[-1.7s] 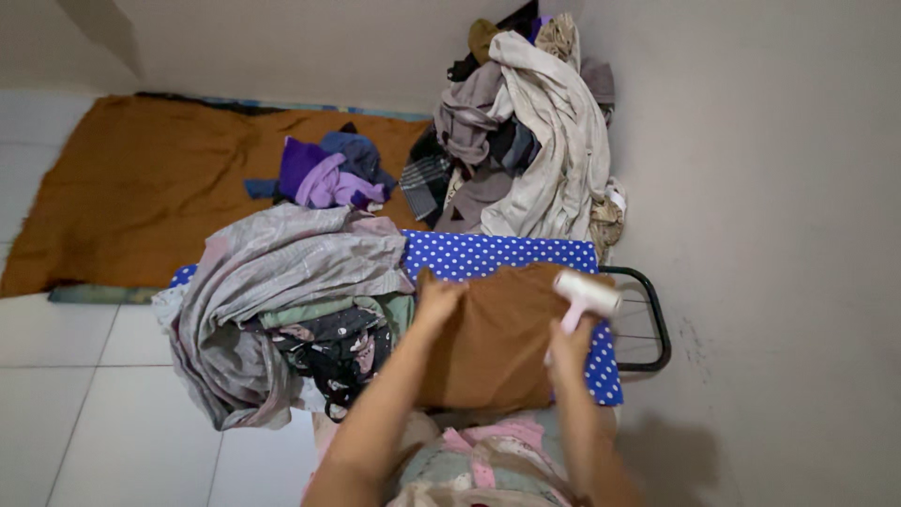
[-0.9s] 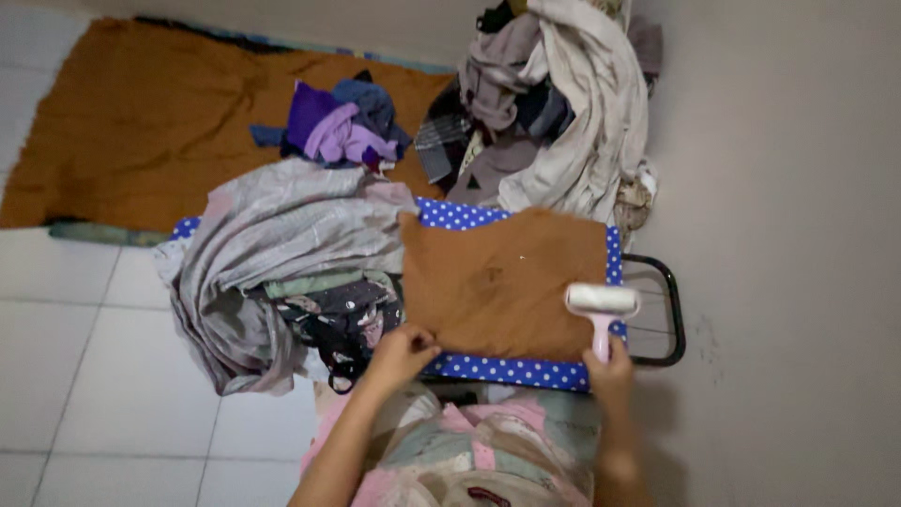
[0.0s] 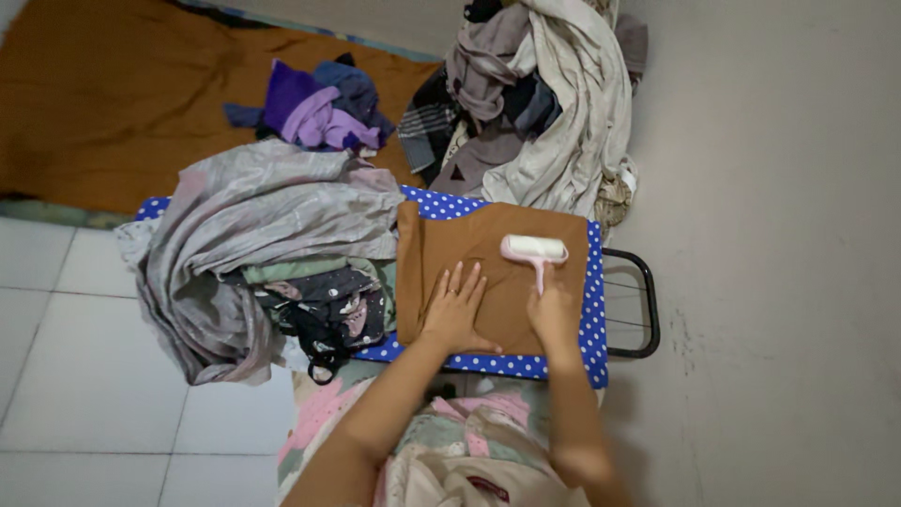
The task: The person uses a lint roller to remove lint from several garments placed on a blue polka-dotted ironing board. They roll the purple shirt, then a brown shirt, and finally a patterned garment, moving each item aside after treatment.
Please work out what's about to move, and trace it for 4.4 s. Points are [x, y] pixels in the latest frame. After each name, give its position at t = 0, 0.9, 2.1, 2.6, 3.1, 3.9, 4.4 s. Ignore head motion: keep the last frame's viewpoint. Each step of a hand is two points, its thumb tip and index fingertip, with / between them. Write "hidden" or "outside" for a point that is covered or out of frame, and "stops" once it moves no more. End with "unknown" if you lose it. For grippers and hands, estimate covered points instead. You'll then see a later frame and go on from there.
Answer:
pink lint roller: [535, 256] [525, 235] [590, 242] [741, 261] [608, 326] [556, 348] [516, 259]
brown garment: [490, 277] [490, 277] [494, 254] [545, 190] [511, 280] [499, 291] [500, 292]
left hand: [497, 354]/[479, 276] [478, 317]/[471, 275] [508, 184]/[511, 180] [404, 180]/[410, 171] [448, 319]/[434, 300] [487, 381]/[459, 339] [474, 346]/[457, 259]
right hand: [535, 291]/[548, 265] [523, 264]/[536, 238] [567, 252]/[579, 243] [665, 279]/[699, 273] [589, 367]/[613, 348] [577, 389]/[583, 366] [524, 285]/[531, 266]

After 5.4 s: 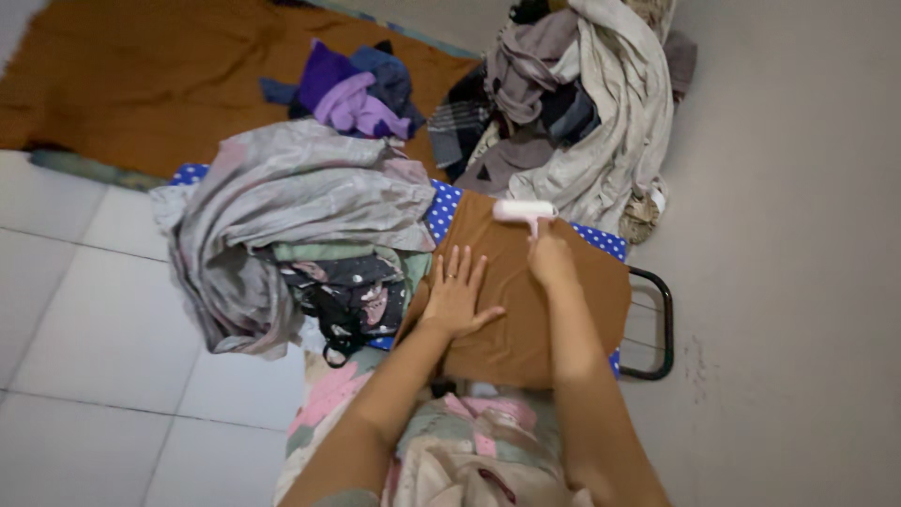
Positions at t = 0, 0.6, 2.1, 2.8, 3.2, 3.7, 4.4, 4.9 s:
pink lint roller: [525, 214] [541, 348] [536, 302] [647, 338] [616, 330] [584, 268] [632, 328] [528, 258]
brown garment: [517, 293] [517, 293] [517, 293] [525, 297] [535, 313] [526, 319] [539, 322] [538, 321]
left hand: [504, 312]/[481, 256] [497, 303]/[476, 255] [483, 300]/[467, 263] [511, 269]/[493, 229] [506, 342]/[479, 288] [508, 317]/[493, 269] [528, 306]/[513, 248] [506, 346]/[464, 273]
right hand: [533, 241]/[542, 225] [563, 344]/[560, 336] [549, 303]/[549, 296] [659, 376]/[671, 351] [627, 365]/[637, 339] [563, 306]/[582, 301] [617, 362]/[650, 346] [540, 279]/[543, 263]

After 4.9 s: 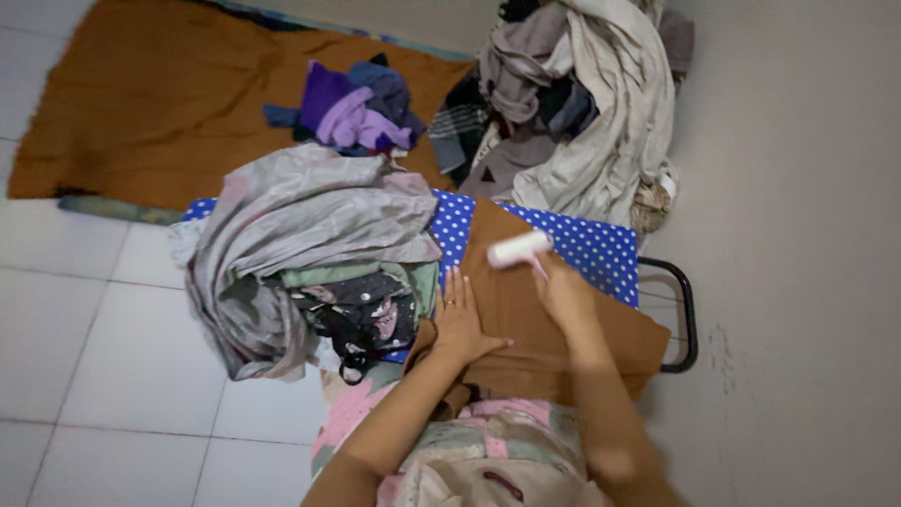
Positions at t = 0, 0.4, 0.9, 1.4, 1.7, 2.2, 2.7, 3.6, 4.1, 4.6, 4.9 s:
pink lint roller: [522, 252] [522, 250] [524, 268] [537, 282] [614, 308] [693, 248] outside [648, 289] [599, 273] [628, 276] [652, 304]
brown garment: [532, 317] [532, 317] [532, 317] [532, 317] [532, 317] [546, 310] [693, 92] [551, 255] [539, 276] stops
left hand: [509, 342]/[460, 274] [509, 342]/[459, 274] [510, 345]/[460, 275] [504, 338]/[454, 272] [490, 304]/[454, 259] [497, 200]/[488, 203] [484, 52]/[490, 19] [514, 304]/[517, 276] [494, 355]/[499, 334] [502, 324]/[467, 269] [499, 341]/[449, 272]
right hand: [536, 272]/[538, 256] [538, 257]/[540, 248] [542, 268]/[541, 262] [555, 284]/[553, 276] [638, 332]/[649, 318] [676, 281]/[714, 265] [868, 219]/outside [627, 335]/[645, 331] [598, 311]/[619, 295] [609, 309]/[633, 308] [636, 333]/[651, 335]

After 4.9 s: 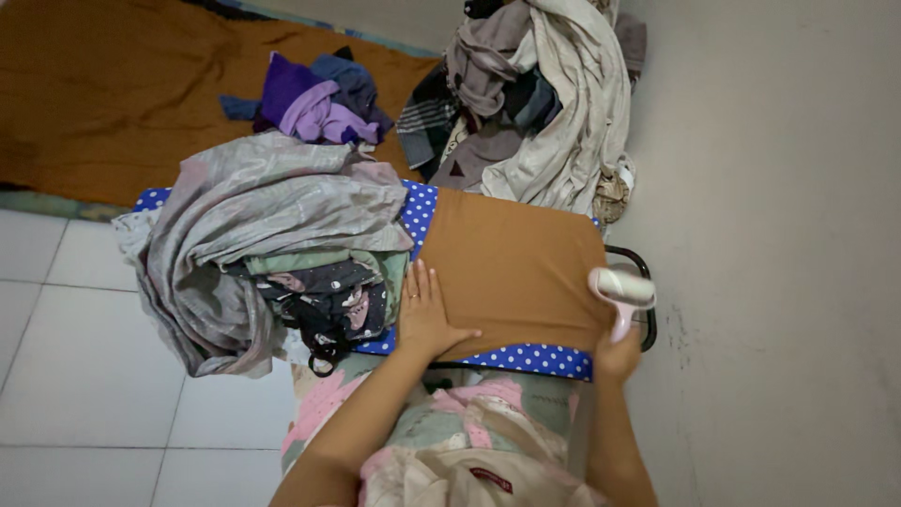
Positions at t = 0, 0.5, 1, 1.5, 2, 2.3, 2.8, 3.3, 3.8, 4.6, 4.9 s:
pink lint roller: [622, 296] [578, 311] [502, 200] [495, 322] [491, 218] [482, 335] [474, 208] [520, 335] [545, 237] [541, 254] [534, 215]
left hand: [478, 333]/[427, 266] [478, 350]/[445, 271] [478, 351]/[445, 271] [477, 325]/[431, 266] [454, 302]/[423, 263] [447, 297]/[418, 261] [439, 298]/[414, 260] [489, 299]/[483, 269] [484, 332]/[470, 279] [487, 337]/[463, 272] [485, 336]/[461, 270]
right hand: [608, 323]/[622, 325] [591, 349]/[603, 322] [509, 220]/[519, 208] [516, 321]/[524, 319] [488, 235]/[498, 229] [489, 337]/[496, 321] [470, 233]/[482, 219] [542, 366]/[544, 345] [546, 268]/[555, 248] [550, 277]/[554, 260] [532, 239]/[543, 221]

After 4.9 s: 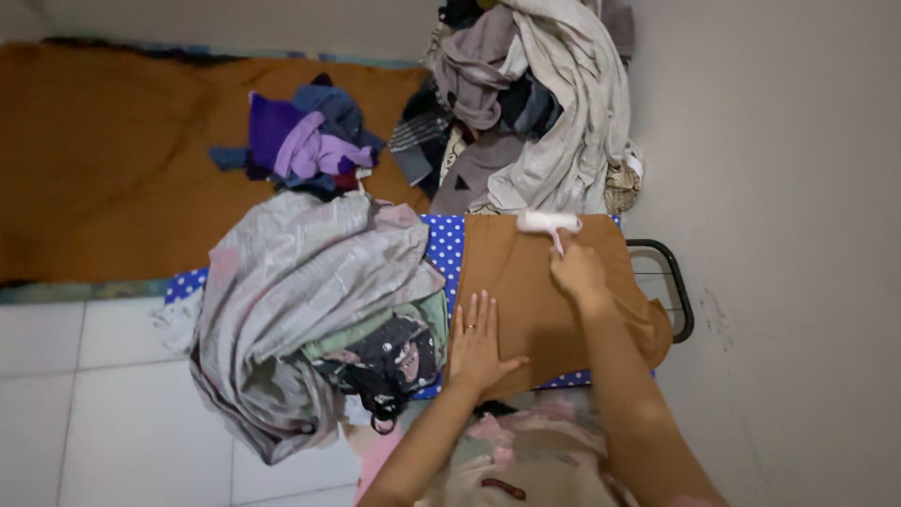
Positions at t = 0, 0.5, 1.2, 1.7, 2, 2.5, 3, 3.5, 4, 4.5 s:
pink lint roller: [549, 225] [551, 326] [546, 262] [528, 253] [533, 273] [681, 321] [602, 302] [635, 303] [481, 333] [471, 341]
brown garment: [549, 299] [549, 299] [549, 299] [549, 299] [549, 299] [565, 289] [550, 373] [349, 82] [321, 127] [321, 127]
left hand: [525, 360]/[488, 297] [521, 360]/[486, 299] [510, 338]/[480, 296] [500, 335]/[473, 298] [503, 331]/[471, 297] [560, 322]/[556, 308] [560, 373]/[556, 324] [455, 152]/[410, 120] [392, 368]/[387, 359] [243, 373]/[218, 365]
right hand: [552, 250]/[559, 229] [574, 325]/[585, 326] [539, 288]/[542, 267] [518, 275]/[520, 257] [526, 295]/[526, 271] [626, 343]/[636, 319] [588, 345]/[592, 325] [604, 330]/[604, 313] [495, 350]/[489, 326] [501, 340]/[520, 304]

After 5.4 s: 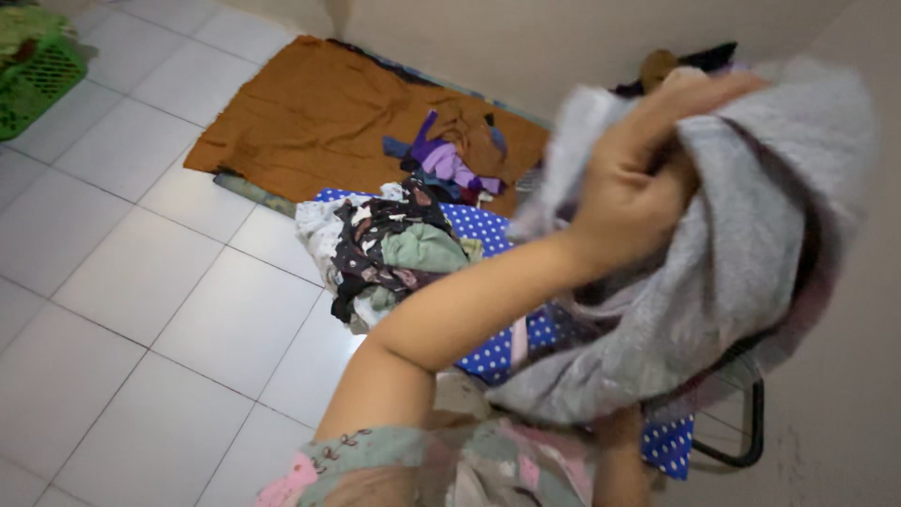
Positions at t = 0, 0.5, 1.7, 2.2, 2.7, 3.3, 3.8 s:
grey and maroon patterned garment: [704, 246] [636, 326] [587, 337] [621, 339] [600, 310] [605, 306] [570, 328]
left hand: [675, 166]/[736, 107] [628, 367]/[632, 324] [575, 327]/[576, 319] [549, 326]/[560, 314] [568, 299]/[580, 308] [446, 211]/[457, 215] [488, 272]/[488, 251]
right hand: [619, 369]/[631, 354] [678, 384]/[674, 370] [641, 409]/[646, 403] [729, 401]/[761, 368] [595, 345]/[609, 333] [819, 469]/[833, 472] [643, 358]/[720, 346]

